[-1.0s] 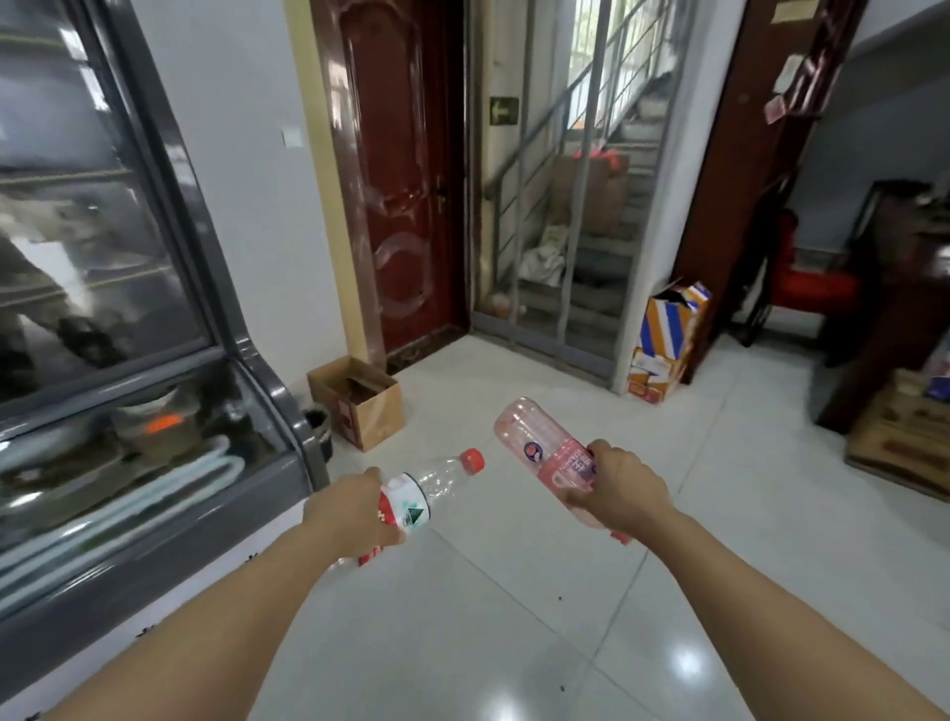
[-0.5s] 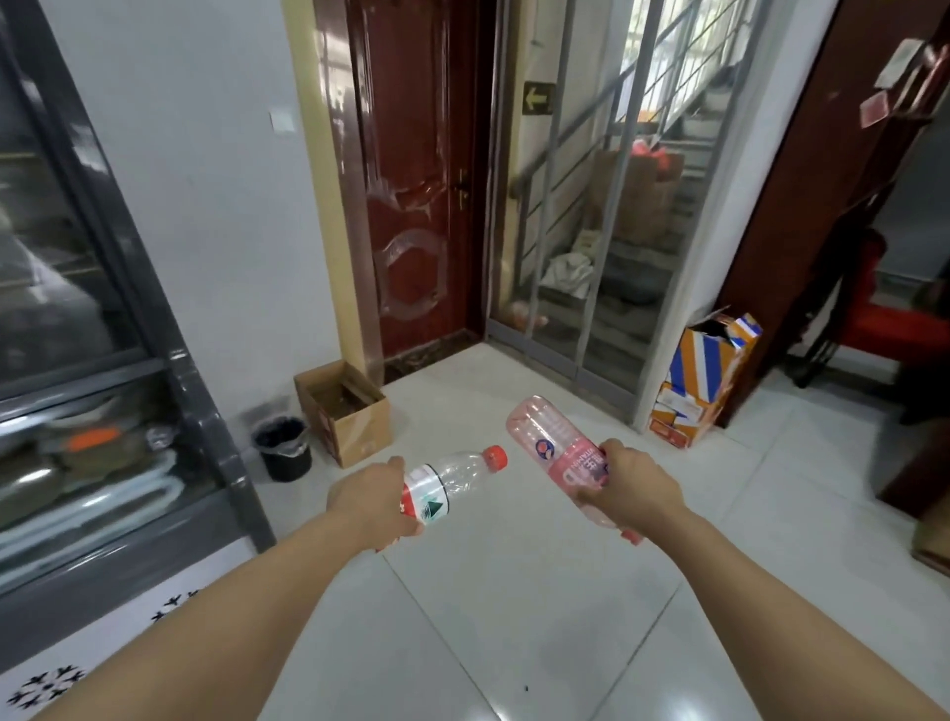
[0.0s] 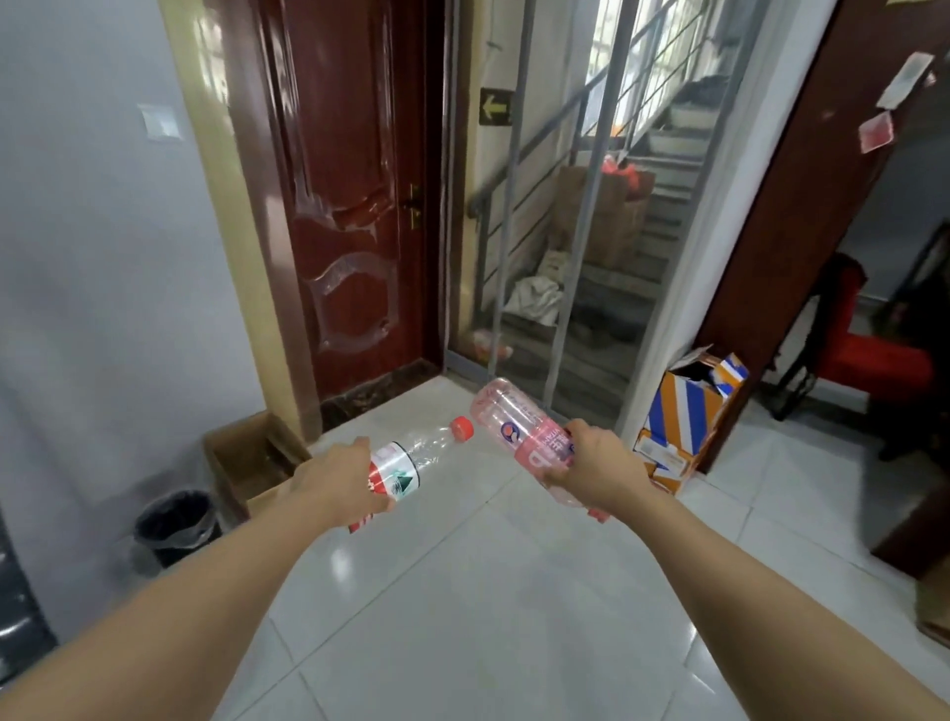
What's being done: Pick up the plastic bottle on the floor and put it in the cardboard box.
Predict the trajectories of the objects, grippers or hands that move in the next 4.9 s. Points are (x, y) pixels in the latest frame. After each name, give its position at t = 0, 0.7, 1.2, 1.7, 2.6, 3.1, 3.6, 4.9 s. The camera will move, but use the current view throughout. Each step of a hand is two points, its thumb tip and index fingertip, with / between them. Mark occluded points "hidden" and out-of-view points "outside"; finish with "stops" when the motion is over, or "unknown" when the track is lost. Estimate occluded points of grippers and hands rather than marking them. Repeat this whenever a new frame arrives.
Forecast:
clear bottle with red cap and red-white label: (401, 465) (429, 324) (398, 286) (358, 265) (267, 308) (250, 343) (264, 394) (275, 475)
pink-labeled plastic bottle: (537, 443) (497, 299) (458, 264) (405, 239) (277, 270) (232, 313) (237, 377) (254, 464)
left hand: (394, 500)/(370, 456) (431, 339)/(408, 323) (402, 296)/(381, 285) (365, 274)/(342, 265) (283, 312)/(258, 315) (266, 340)/(246, 352) (276, 388)/(264, 404) (278, 478)/(258, 490)
right hand: (533, 471)/(559, 435) (505, 309)/(512, 295) (463, 273)/(468, 260) (413, 246)/(414, 237) (290, 274)/(280, 268) (245, 312)/(227, 311) (248, 373)/(233, 374) (269, 459)/(249, 463)

